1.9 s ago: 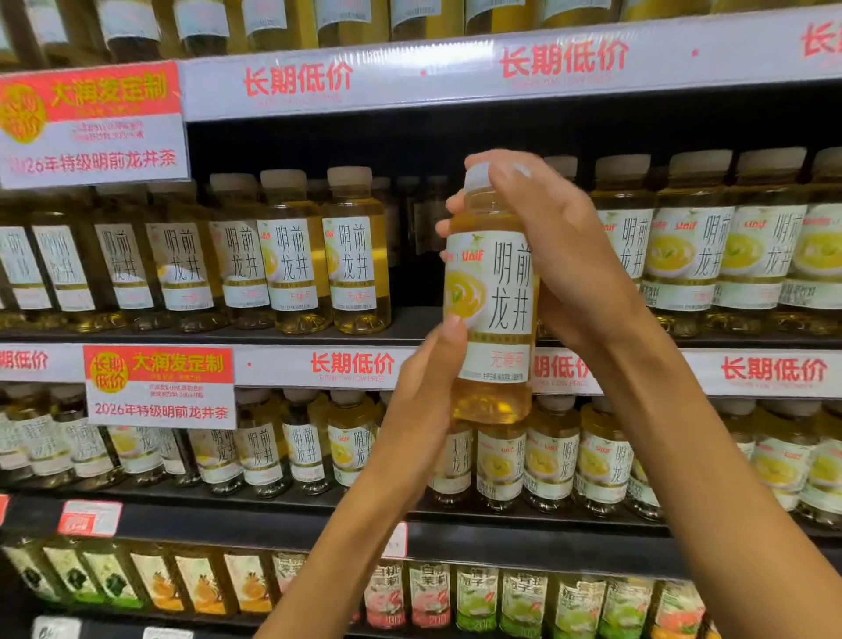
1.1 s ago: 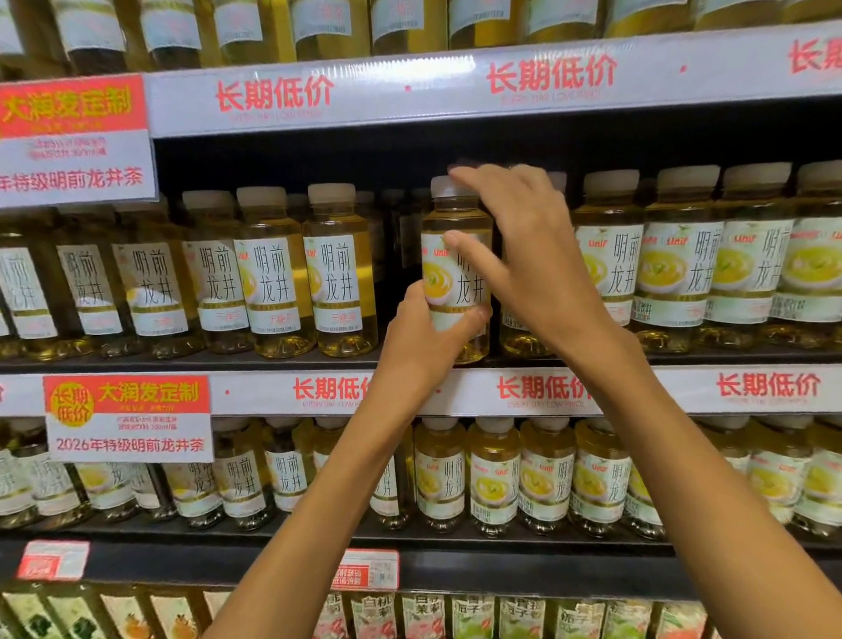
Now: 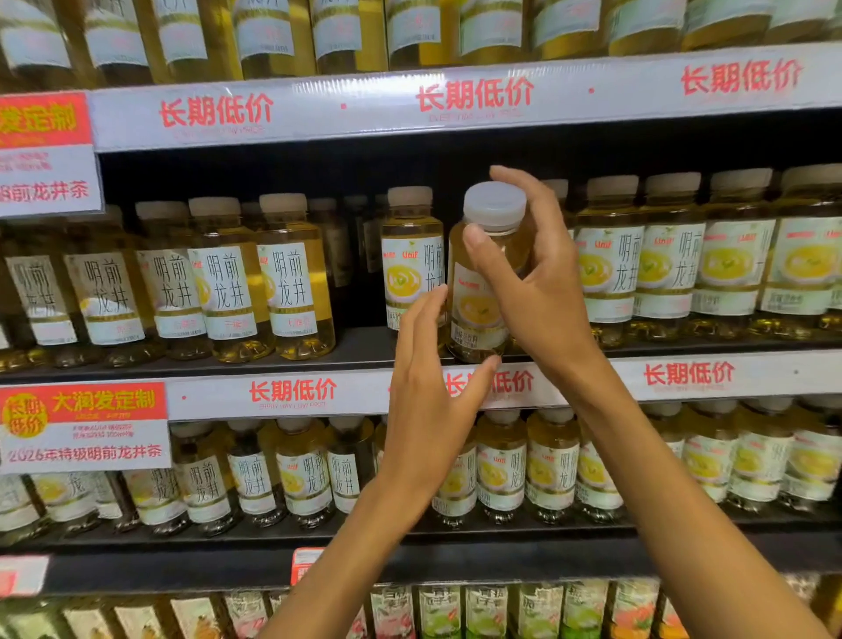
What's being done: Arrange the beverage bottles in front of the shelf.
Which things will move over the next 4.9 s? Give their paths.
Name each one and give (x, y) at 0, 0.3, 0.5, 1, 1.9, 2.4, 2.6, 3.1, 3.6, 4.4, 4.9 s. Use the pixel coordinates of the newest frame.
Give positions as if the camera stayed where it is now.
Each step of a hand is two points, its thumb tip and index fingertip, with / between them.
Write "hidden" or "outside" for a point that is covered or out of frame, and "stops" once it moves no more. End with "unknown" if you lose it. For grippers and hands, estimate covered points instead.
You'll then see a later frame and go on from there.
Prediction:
green tea bottle with white label: (487, 274) (490, 291) (484, 343) (486, 387) (510, 429) (505, 429) (511, 408) (502, 399) (480, 373) (504, 360) (498, 276)
left hand: (497, 355)/(448, 282) (526, 351)/(468, 285) (499, 374)/(513, 348) (454, 380)/(517, 379) (442, 410)/(502, 405) (459, 405)/(571, 462) (482, 401)/(532, 418) (463, 362)/(559, 379) (510, 441)/(494, 390) (529, 436)/(493, 366) (504, 327)/(473, 281)
right hand: (467, 234)/(493, 176) (505, 214)/(497, 182) (501, 228)/(459, 222) (493, 244)/(451, 248) (498, 268)/(472, 283) (482, 278)/(456, 289) (494, 267)/(471, 283) (478, 281)/(438, 316) (485, 283)/(451, 247) (504, 295)/(462, 259) (503, 198)/(505, 154)

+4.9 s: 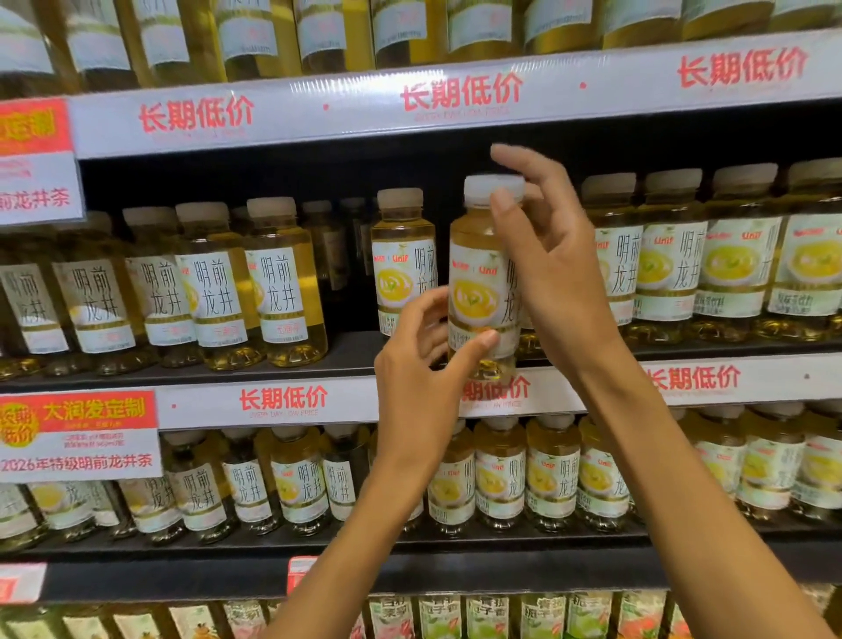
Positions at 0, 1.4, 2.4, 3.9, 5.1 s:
green tea bottle with white label: (485, 281) (471, 261) (477, 269) stops
green tea bottle with white label: hidden (535, 266) (641, 296) (587, 415) (622, 374)
left hand: (496, 332)/(464, 285) (496, 326)/(449, 269) (670, 400)/(622, 330) (543, 394)/(622, 430) (608, 402)/(631, 397)
right hand: (492, 198)/(493, 153) (509, 222)/(541, 162) (636, 216)/(640, 168) (601, 254)/(528, 282) (638, 251)/(566, 265)

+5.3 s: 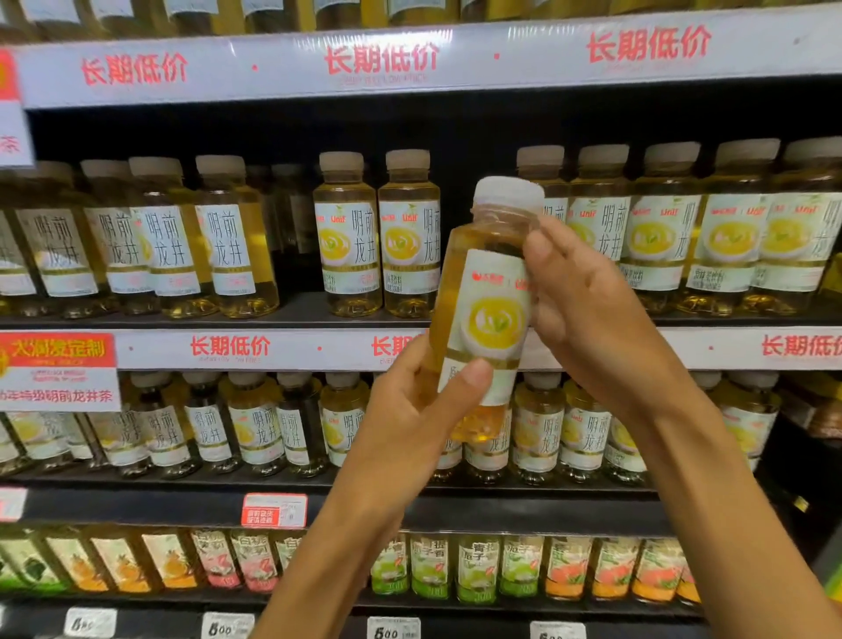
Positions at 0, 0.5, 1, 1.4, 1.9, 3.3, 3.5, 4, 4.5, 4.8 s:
green tea bottle with white label: (484, 310) (495, 318) (496, 303) (507, 263) (488, 249) (471, 230) stops
green tea bottle with white label: (543, 204) (543, 204) (543, 204) (543, 204) (543, 204) (543, 204) (545, 212) (612, 236) (663, 285) (712, 338)
left hand: (490, 369)/(496, 327) (503, 398)/(482, 331) (492, 346)/(505, 316) (488, 295)/(492, 265) (511, 304)/(464, 250) (486, 298)/(472, 245) (499, 300)/(486, 247) (589, 335)/(542, 255) (598, 355)/(576, 308) (570, 342)/(633, 350)
right hand: (516, 238)/(483, 216) (503, 358)/(489, 245) (508, 223)/(482, 205) (532, 190)/(506, 156) (519, 196)/(528, 133) (511, 195)/(550, 167) (514, 199)/(551, 147) (539, 233)/(588, 146) (631, 199)/(574, 205) (674, 212)/(574, 221)

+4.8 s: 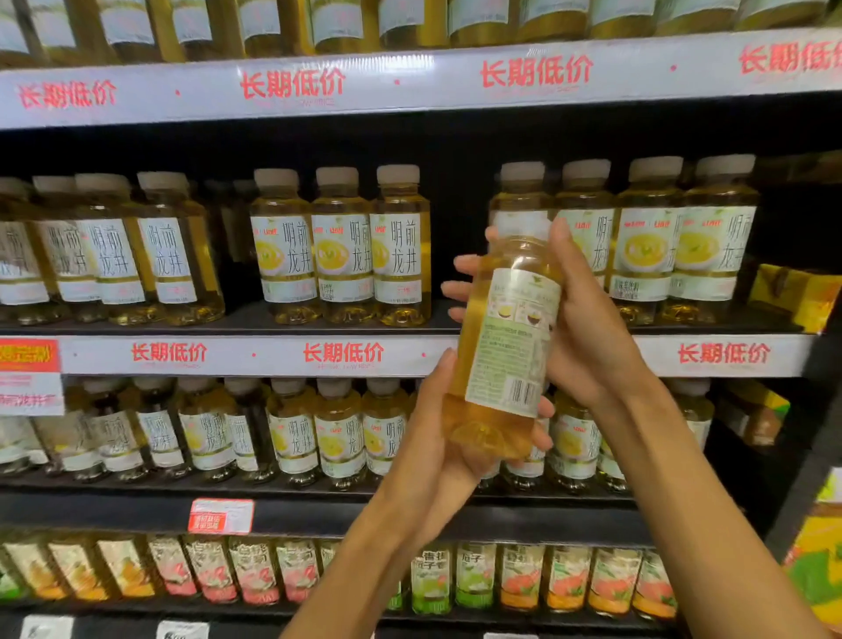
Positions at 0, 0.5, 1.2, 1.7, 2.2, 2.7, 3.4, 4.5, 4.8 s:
green tea bottle with white label: (504, 340) (480, 362) (441, 372) (454, 367) (439, 345) (462, 361) (483, 335) (462, 273) (476, 233)
left hand: (461, 348)/(532, 356) (442, 361)/(516, 371) (428, 362)/(523, 415) (418, 336)/(516, 357) (459, 383)/(493, 361) (465, 404)/(448, 322) (438, 349)/(486, 343) (502, 329)/(476, 278) (497, 313)/(447, 259)
right hand: (552, 226)/(477, 234) (535, 233)/(463, 252) (474, 252)/(441, 242) (456, 282)/(420, 312) (481, 258)/(436, 262) (462, 419)/(452, 308) (504, 243)/(474, 233) (481, 208)/(455, 180) (475, 189)/(502, 138)

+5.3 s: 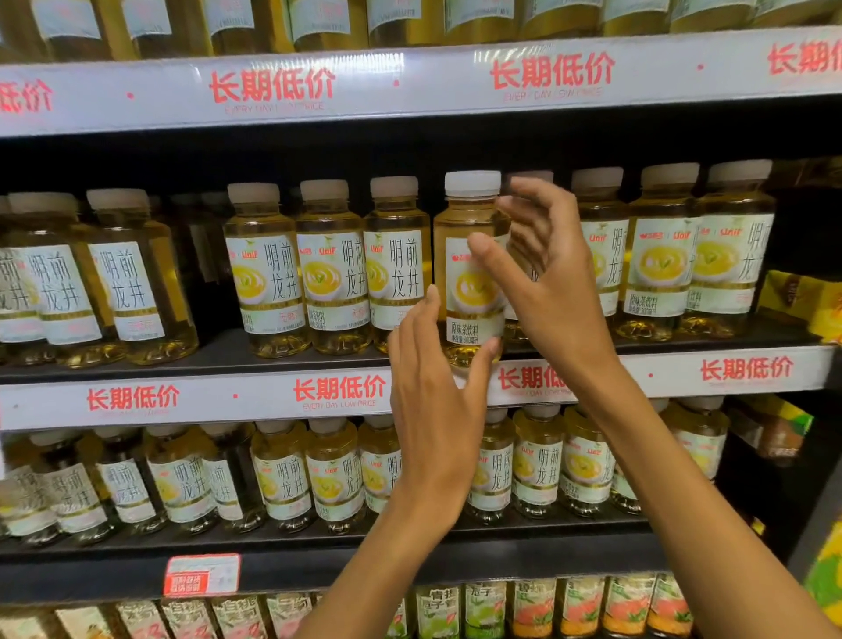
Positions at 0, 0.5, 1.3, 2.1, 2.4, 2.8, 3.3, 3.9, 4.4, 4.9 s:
green tea bottle with white label: (529, 250) (529, 250) (534, 254) (563, 378) (516, 390) (498, 408) (568, 422) (680, 464) (676, 411) (631, 380)
left hand: (493, 336)/(436, 282) (479, 329)/(434, 270) (477, 342)/(445, 284) (594, 464)/(588, 400) (514, 406)/(536, 377) (436, 400)/(511, 391) (504, 410)/(597, 437) (660, 426)/(770, 467) (742, 496)/(667, 439) (612, 452)/(562, 356)
right hand: (473, 241)/(509, 185) (462, 254)/(495, 200) (511, 226)/(569, 163) (575, 220)/(518, 227) (541, 235)/(480, 259) (524, 271)/(473, 270) (572, 298)/(527, 274) (610, 324)/(581, 362) (666, 321)/(611, 273) (682, 432)/(636, 267)

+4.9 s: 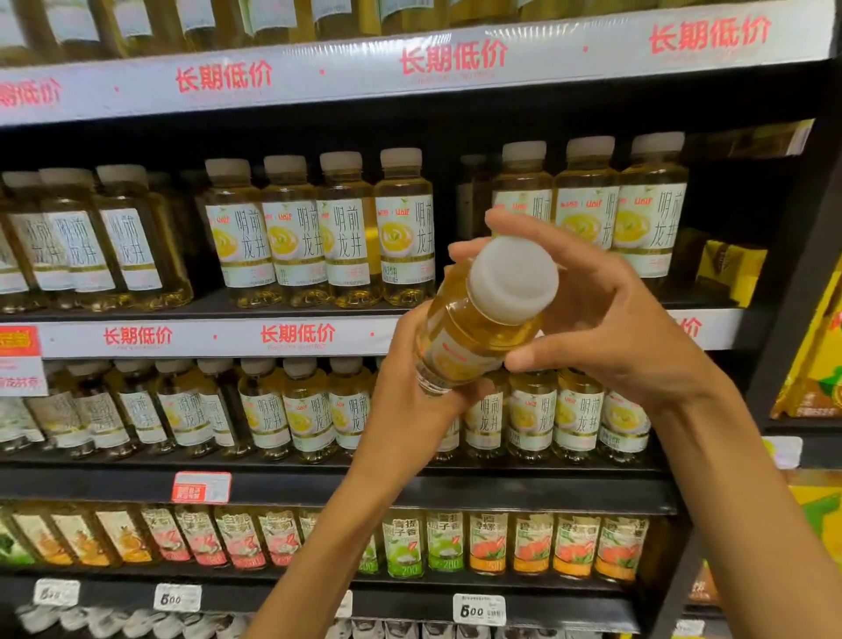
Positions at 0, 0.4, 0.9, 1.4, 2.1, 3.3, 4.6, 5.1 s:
green tea bottle with white label: (482, 316) (468, 259) (464, 235) (459, 227) stops
green tea bottle with white label: (522, 211) (522, 211) (522, 211) (522, 211) (518, 226) (535, 302) (532, 342) (537, 337)
left hand: (494, 384)/(459, 304) (497, 344)/(448, 282) (483, 290)/(435, 252) (479, 278)/(429, 238) (477, 276)/(443, 231) (515, 315)/(559, 312) (497, 335)/(557, 339) (504, 316)/(611, 352)
right hand: (497, 351)/(475, 222) (482, 238)/(498, 154) (464, 202)/(503, 172) (469, 212)/(490, 172) (501, 176)/(537, 162) (580, 171)/(507, 194) (529, 198)/(501, 217) (551, 226)/(502, 254)

